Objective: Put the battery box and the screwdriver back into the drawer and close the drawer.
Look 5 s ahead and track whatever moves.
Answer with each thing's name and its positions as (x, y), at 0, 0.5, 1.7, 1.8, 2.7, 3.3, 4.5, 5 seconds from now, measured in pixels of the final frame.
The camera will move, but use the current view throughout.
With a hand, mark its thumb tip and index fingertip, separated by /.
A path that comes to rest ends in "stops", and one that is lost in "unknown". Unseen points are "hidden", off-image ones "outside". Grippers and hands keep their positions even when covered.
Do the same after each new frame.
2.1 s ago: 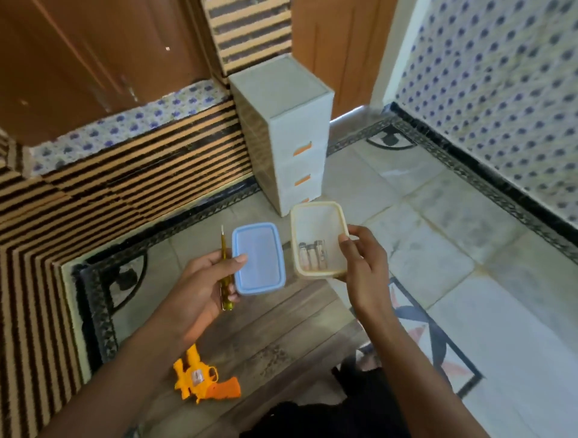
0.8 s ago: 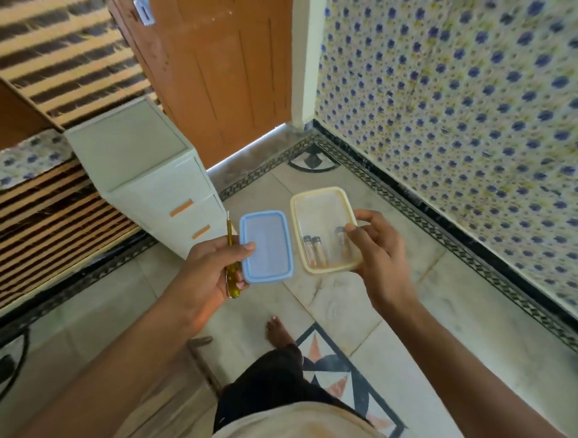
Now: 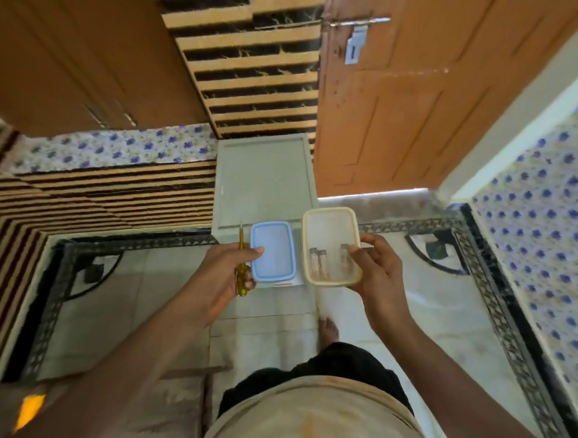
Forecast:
cream plastic box with batteries: (331, 247) (301, 186) (285, 177) stops
blue plastic lid: (273, 251) (263, 197) (258, 184) stops
yellow screwdriver: (241, 264) (243, 212) (239, 187) (239, 187) (248, 188) stops
ribbed white drawer flap with orange handle: (266, 246) (266, 246) (266, 246) (266, 246) (266, 246) (267, 245) (270, 269) (261, 241)
left hand: (265, 253)/(262, 254) (258, 199)/(255, 203) (233, 192)/(236, 193) (234, 191)/(237, 192) (230, 201)/(223, 191) (231, 218)/(223, 192) (233, 221)/(224, 199) (233, 221)/(225, 200)
right hand: (354, 251)/(350, 240) (314, 186)/(315, 183) (298, 178)/(301, 180) (296, 178)/(300, 180) (291, 215)/(294, 210) (274, 262)/(270, 250) (268, 305)/(263, 300) (273, 248)/(269, 238)

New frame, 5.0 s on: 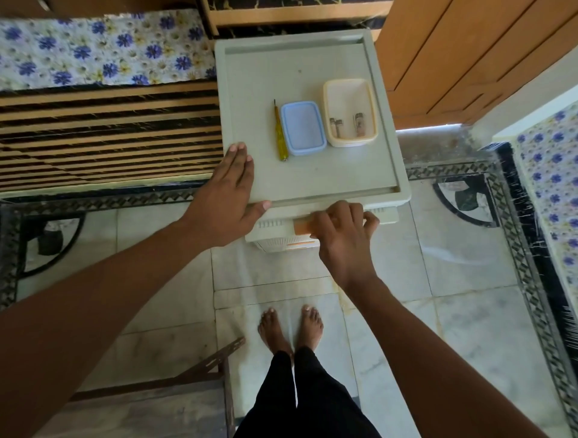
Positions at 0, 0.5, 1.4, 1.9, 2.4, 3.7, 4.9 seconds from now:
cream plastic box with batteries: (350, 112) (350, 112) (385, 155) (399, 237) (360, 258) hidden hidden
blue plastic lid: (303, 127) (303, 127) (322, 129) (352, 243) (313, 251) hidden hidden
left hand: (267, 199)/(244, 157) (285, 135)/(275, 120) (320, 129)/(300, 124) (341, 250)/(331, 234) (307, 257)/(299, 253) (304, 242)/(308, 237) (282, 141)/(277, 147)
right hand: (329, 237)/(324, 223) (361, 130)/(380, 129) (415, 174)/(408, 171) (429, 264)/(422, 259) (381, 275)/(376, 272) (342, 245)/(346, 241) (337, 190)/(333, 182)

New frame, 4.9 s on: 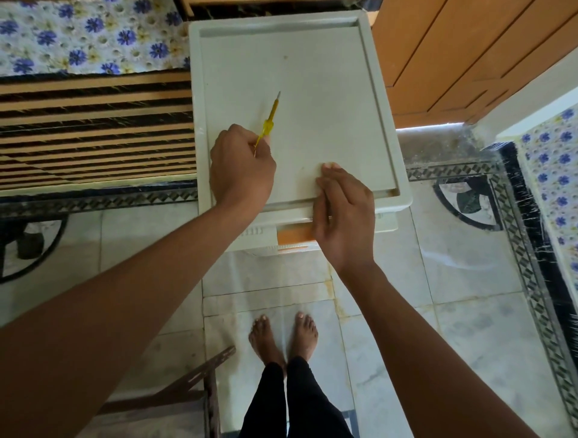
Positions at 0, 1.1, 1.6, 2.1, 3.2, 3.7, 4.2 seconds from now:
ribbed white drawer flap with orange handle: (303, 232) (303, 232) (303, 232) (308, 231) (320, 279) (302, 230) (304, 227)
left hand: (261, 135)/(256, 143) (252, 243)/(249, 241) unknown
right hand: (326, 192)/(322, 183) (312, 202)/(315, 183) (315, 203)/(315, 183) (321, 240)/(322, 225) (326, 337)/(332, 329) (316, 281)/(309, 259) (310, 242)/(342, 235)

